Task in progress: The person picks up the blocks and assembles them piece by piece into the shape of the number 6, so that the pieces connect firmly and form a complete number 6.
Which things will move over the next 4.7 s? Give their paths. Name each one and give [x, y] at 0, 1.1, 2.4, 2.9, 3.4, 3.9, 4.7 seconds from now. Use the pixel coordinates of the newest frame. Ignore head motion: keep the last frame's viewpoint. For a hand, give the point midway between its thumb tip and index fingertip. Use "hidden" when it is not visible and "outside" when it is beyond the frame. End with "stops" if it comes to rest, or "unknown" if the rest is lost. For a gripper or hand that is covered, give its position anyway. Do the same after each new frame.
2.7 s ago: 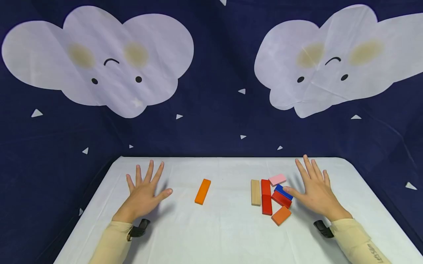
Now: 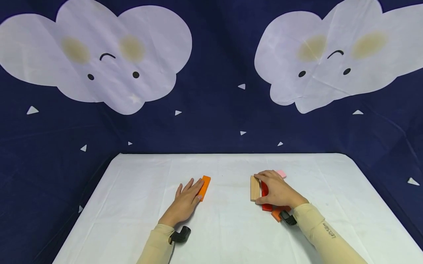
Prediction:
natural wood block: [255, 188] [244, 178] [226, 172] [221, 170] [217, 167] stops
right hand: [256, 189] [245, 179] [227, 172] [222, 170] [218, 168] [215, 167] [215, 166]

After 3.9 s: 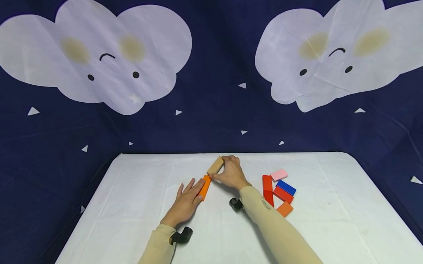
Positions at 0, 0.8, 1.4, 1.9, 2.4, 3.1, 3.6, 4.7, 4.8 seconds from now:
right hand: [216, 166] [216, 166] [217, 166] [218, 166] [219, 165] [237, 165] [256, 179] [268, 201] [268, 202]

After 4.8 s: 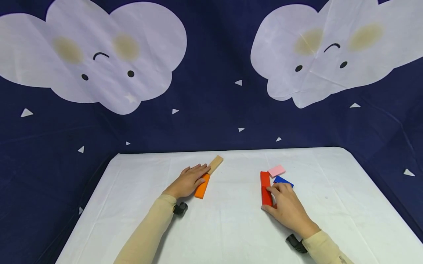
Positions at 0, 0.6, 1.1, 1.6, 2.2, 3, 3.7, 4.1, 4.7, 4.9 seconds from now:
red rectangular block: [267, 197] [266, 197] [266, 198] [262, 197] [249, 198] [231, 202] [219, 206] [213, 208] [205, 211] [203, 211]
right hand: [266, 198] [264, 199] [264, 199] [261, 198] [246, 199] [229, 203] [215, 208] [210, 209] [203, 212] [200, 212]

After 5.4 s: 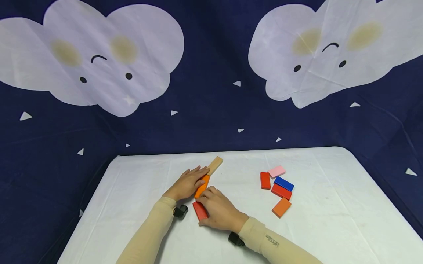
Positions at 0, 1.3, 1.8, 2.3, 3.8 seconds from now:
right hand: [197, 212] [199, 213] [202, 209] [223, 198] [279, 205]

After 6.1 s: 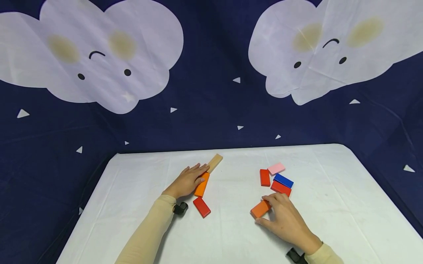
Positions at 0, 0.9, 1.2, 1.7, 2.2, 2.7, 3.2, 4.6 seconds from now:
short salmon-orange block: [260, 209] [246, 212] [241, 214] [234, 215] [229, 216] [225, 216] [220, 215] [220, 215]
right hand: [260, 210] [245, 214] [240, 215] [234, 217] [229, 218] [225, 218] [221, 218] [224, 214]

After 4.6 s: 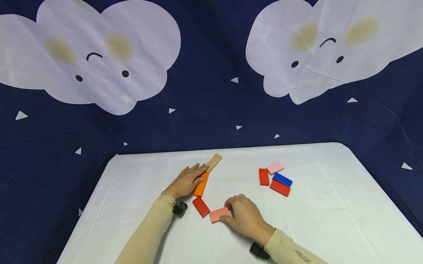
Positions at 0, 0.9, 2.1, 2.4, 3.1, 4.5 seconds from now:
right hand: [223, 214] [229, 208] [273, 190] [280, 188] [283, 190] [278, 193]

